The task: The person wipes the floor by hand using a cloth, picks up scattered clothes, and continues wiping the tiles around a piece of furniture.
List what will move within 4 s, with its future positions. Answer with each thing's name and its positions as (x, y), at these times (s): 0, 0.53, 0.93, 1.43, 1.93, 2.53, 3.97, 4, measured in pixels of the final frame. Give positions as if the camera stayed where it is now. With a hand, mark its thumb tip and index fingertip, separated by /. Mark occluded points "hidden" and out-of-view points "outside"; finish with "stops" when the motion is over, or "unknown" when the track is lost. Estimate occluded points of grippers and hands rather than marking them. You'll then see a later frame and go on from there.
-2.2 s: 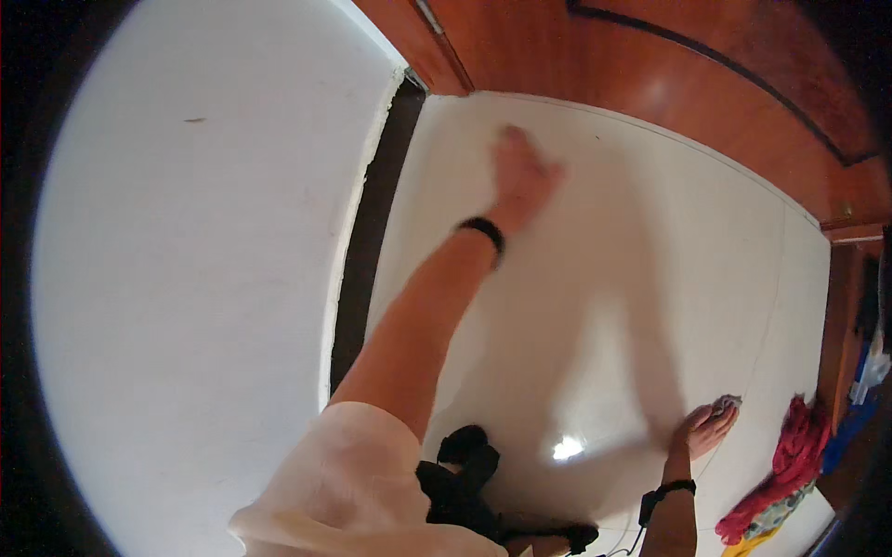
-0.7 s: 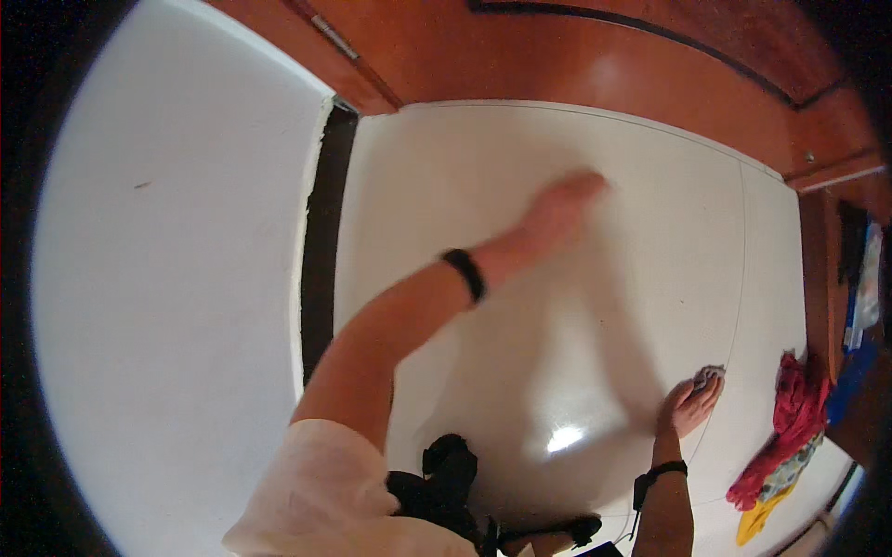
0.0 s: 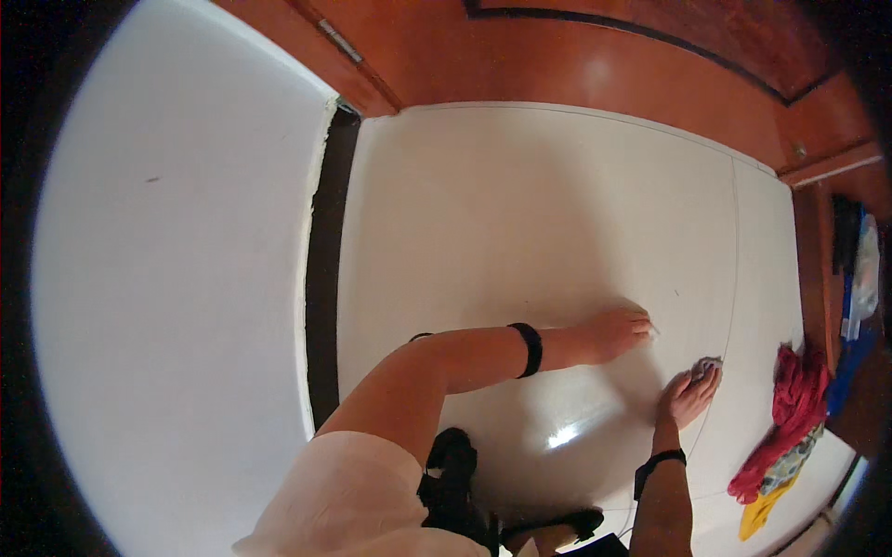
white tissue wipe: (648, 330) (370, 143) (347, 126) (479, 108) (660, 294) (392, 202) (578, 320) (576, 325)
left hand: (634, 344)/(651, 327) (377, 148)/(361, 144) (390, 142)/(379, 136) (503, 118)/(485, 108) (635, 283)/(652, 282) (442, 245)/(424, 216) (543, 346)/(555, 329) (543, 347)/(558, 332)

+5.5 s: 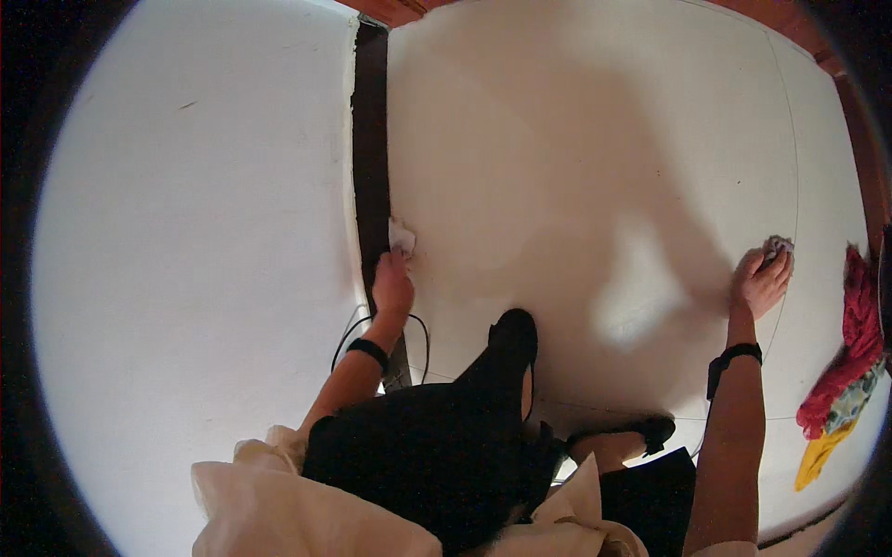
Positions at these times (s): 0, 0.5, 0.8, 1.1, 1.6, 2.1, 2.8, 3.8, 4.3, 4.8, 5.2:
white tissue wipe: (401, 240) (544, 163) (709, 163) (551, 102) (520, 202) (489, 205) (484, 220) (483, 199) (488, 97) (592, 101) (575, 104)
small grey cleaning cloth: (778, 249) (779, 249) (776, 256) (778, 252) (566, 202) (797, 340) (740, 179) (789, 415) (817, 464) (683, 225) (597, 165)
left hand: (401, 269)/(399, 253) (560, 196)/(545, 167) (691, 180)/(702, 155) (550, 125)/(551, 87) (500, 227)/(504, 195) (472, 225)/(487, 195) (471, 234)/(489, 206) (464, 212)/(474, 184) (469, 111)/(487, 77) (572, 106)/(576, 88) (569, 128)/(566, 111)
right hand: (762, 251)/(787, 247) (764, 252)/(789, 249) (762, 258)/(786, 255) (766, 260)/(788, 253) (545, 224)/(531, 205) (800, 334)/(800, 339) (725, 189)/(734, 174) (783, 413)/(796, 406) (812, 468)/(820, 461) (667, 265)/(669, 256) (600, 186)/(600, 181)

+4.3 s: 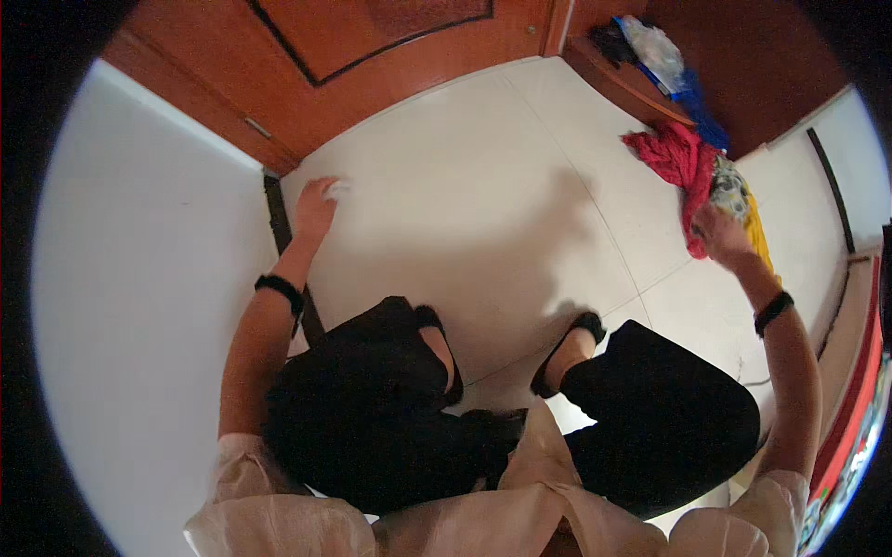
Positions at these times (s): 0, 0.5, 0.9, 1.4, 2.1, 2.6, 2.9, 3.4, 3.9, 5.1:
white tissue wipe: (337, 189) (395, 178) (391, 191) (431, 197) (430, 182) (402, 160) (372, 183) (383, 193) (375, 197) (375, 191)
small grey cleaning cloth: (701, 223) (476, 208) (418, 218) (622, 212) (604, 209) (608, 205) (431, 205) (605, 150) (410, 157) (435, 120)
left hand: (330, 200)/(334, 179) (385, 186)/(383, 175) (393, 206)/(388, 198) (435, 216)/(434, 206) (439, 201)/(436, 194) (405, 163)/(396, 160) (372, 188)/(361, 184) (388, 201)/(378, 205) (379, 210)/(368, 206) (387, 206)/(371, 204)
right hand: (701, 229)/(701, 220) (482, 234)/(480, 229) (425, 228)/(425, 227) (624, 208)/(629, 208) (606, 219)/(602, 203) (604, 208)/(607, 199) (439, 221)/(433, 219) (598, 148)/(608, 148) (421, 166)/(410, 161) (443, 141)/(437, 137)

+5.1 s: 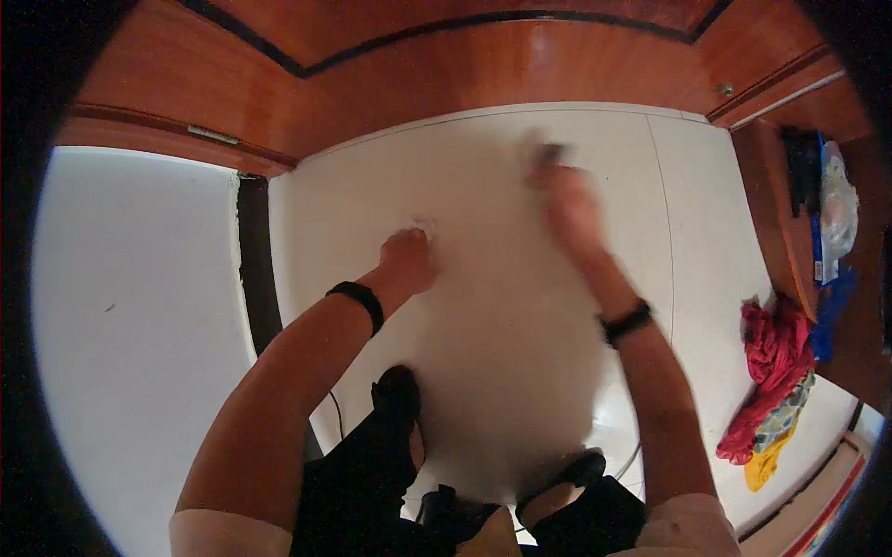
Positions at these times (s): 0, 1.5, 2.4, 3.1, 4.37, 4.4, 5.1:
white tissue wipe: (421, 230) (397, 231) (409, 222) (400, 221) stops
small grey cleaning cloth: (549, 156) (739, 186) (613, 154) (660, 317) (754, 244) (753, 254) (533, 230)
left hand: (433, 264)/(411, 246) (414, 261)/(401, 246) (413, 259)/(404, 231) (417, 264)/(402, 232) (408, 265)/(399, 234) (411, 264)/(400, 233) (424, 269)/(408, 239)
right hand: (550, 199)/(541, 184) (726, 195)/(740, 183) (608, 186)/(606, 166) (642, 353)/(644, 330) (738, 250)/(751, 237) (741, 263)/(756, 251) (546, 265)/(539, 239)

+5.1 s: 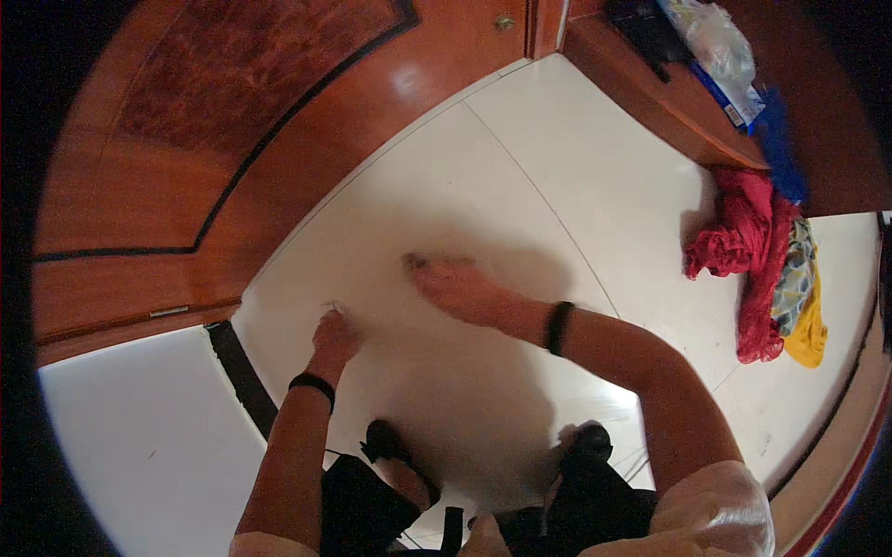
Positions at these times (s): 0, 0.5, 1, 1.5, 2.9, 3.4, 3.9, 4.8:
white tissue wipe: (334, 309) (342, 308) (369, 230) (419, 164) (419, 185) (411, 178) (410, 179) (387, 210)
small grey cleaning cloth: (414, 263) (608, 187) (662, 329) (664, 331) (665, 330) (664, 330) (664, 331) (536, 307)
left hand: (366, 334)/(346, 315) (365, 333)/(342, 317) (371, 247)/(363, 227) (447, 183)/(411, 160) (454, 186)/(404, 167) (443, 186)/(411, 176) (442, 185)/(413, 182) (395, 220)/(382, 212)
right hand: (441, 285)/(424, 268) (605, 217)/(607, 187) (651, 355)/(663, 329) (649, 361)/(659, 335) (651, 361)/(660, 335) (647, 362)/(658, 334) (648, 363)/(658, 334) (553, 348)/(537, 331)

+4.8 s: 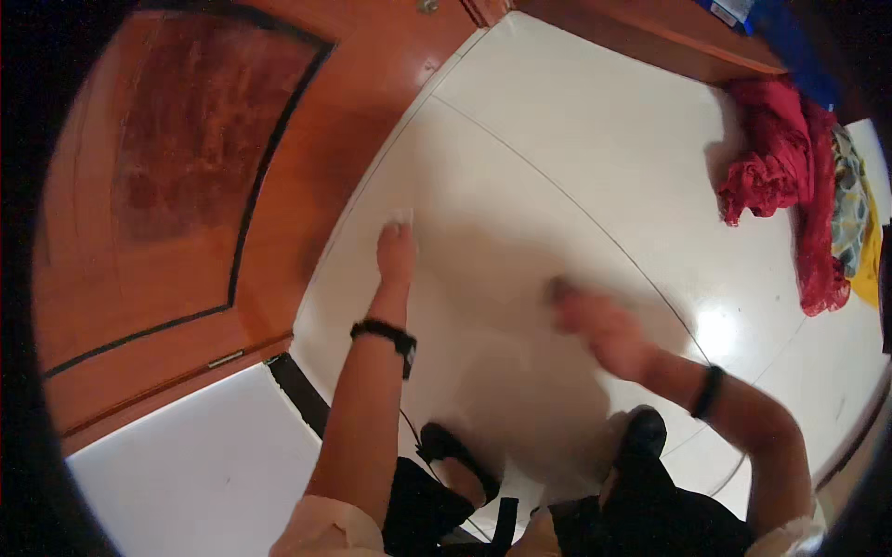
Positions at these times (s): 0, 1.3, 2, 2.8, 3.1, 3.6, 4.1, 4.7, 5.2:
white tissue wipe: (403, 220) (343, 380) (539, 287) (476, 323) (478, 322) (479, 300) (469, 295) (461, 278) (489, 292)
small grey cleaning cloth: (560, 291) (769, 334) (687, 312) (731, 300) (797, 324) (778, 243) (765, 333) (834, 354) (834, 370)
left hand: (412, 228)/(400, 224) (347, 381)/(346, 379) (514, 309)/(518, 287) (476, 336)/(465, 324) (473, 335)/(463, 326) (467, 314)/(463, 300) (453, 307)/(453, 293) (439, 291)/(442, 277) (467, 306)/(473, 291)
right hand: (586, 333)/(566, 317) (756, 348)/(767, 324) (683, 341)/(674, 319) (718, 330)/(727, 299) (785, 337)/(795, 317) (767, 255)/(775, 238) (746, 354)/(756, 336) (822, 358)/(826, 347) (826, 379)/(832, 365)

